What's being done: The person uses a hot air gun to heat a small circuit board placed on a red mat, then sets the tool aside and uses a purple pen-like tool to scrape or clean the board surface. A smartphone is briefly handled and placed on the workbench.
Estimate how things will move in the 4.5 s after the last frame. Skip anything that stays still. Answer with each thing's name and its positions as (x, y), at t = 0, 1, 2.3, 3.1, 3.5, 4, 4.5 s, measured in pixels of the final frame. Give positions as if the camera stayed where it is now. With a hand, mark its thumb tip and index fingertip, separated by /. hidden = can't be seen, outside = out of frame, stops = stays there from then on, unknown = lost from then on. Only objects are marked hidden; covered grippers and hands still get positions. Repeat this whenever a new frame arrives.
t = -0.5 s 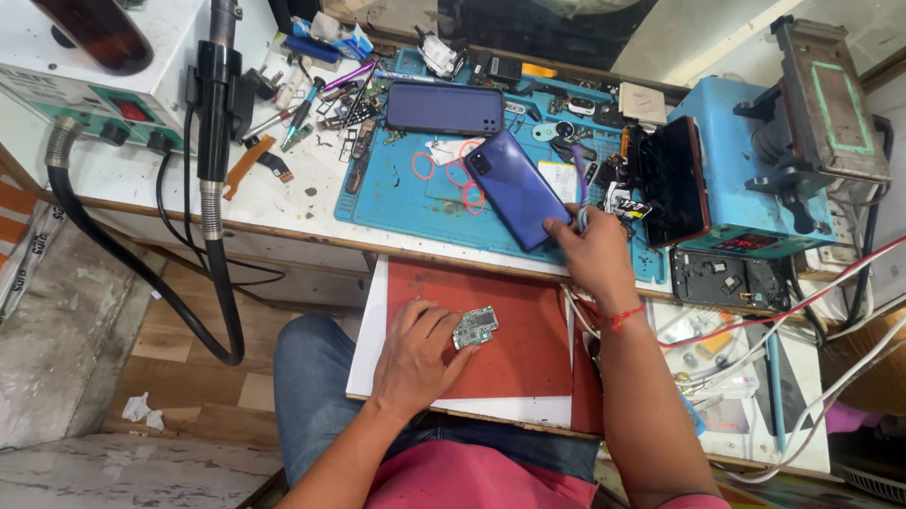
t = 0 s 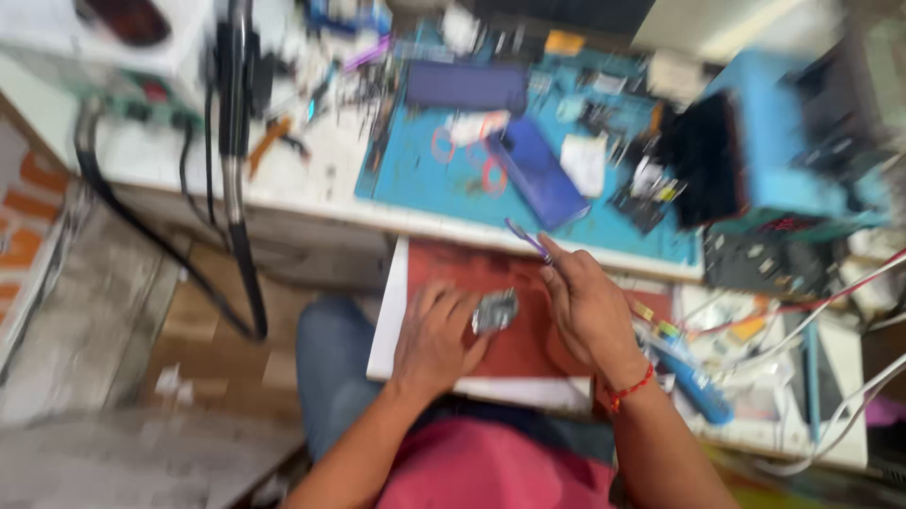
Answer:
purple cleaning brush: (542, 252) (515, 335) (529, 316) (516, 317) (506, 325) (524, 309) (523, 312)
right hand: (544, 272)/(543, 237) (523, 347)/(504, 317) (543, 350)/(518, 307) (536, 352)/(506, 310) (530, 350)/(498, 311) (540, 345)/(510, 308) (538, 344)/(512, 306)

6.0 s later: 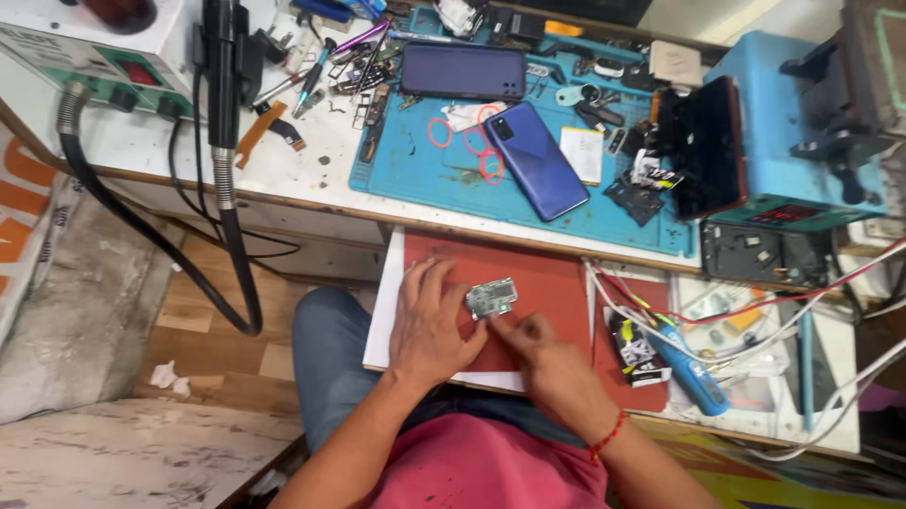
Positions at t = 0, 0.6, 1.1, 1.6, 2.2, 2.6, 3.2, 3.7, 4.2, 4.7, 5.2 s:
purple cleaning brush: (503, 328) (522, 300) (510, 298) (514, 314) (522, 301) (503, 321) (493, 304) (521, 306) (519, 300) (509, 305) (528, 300)
right hand: (523, 351)/(495, 314) (541, 329)/(518, 290) (531, 330)/(507, 289) (532, 338)/(502, 298) (543, 333)/(518, 294) (529, 342)/(496, 308) (519, 342)/(496, 299) (543, 335)/(517, 298) (535, 330)/(514, 294) (528, 332)/(501, 294) (536, 321)/(523, 286)

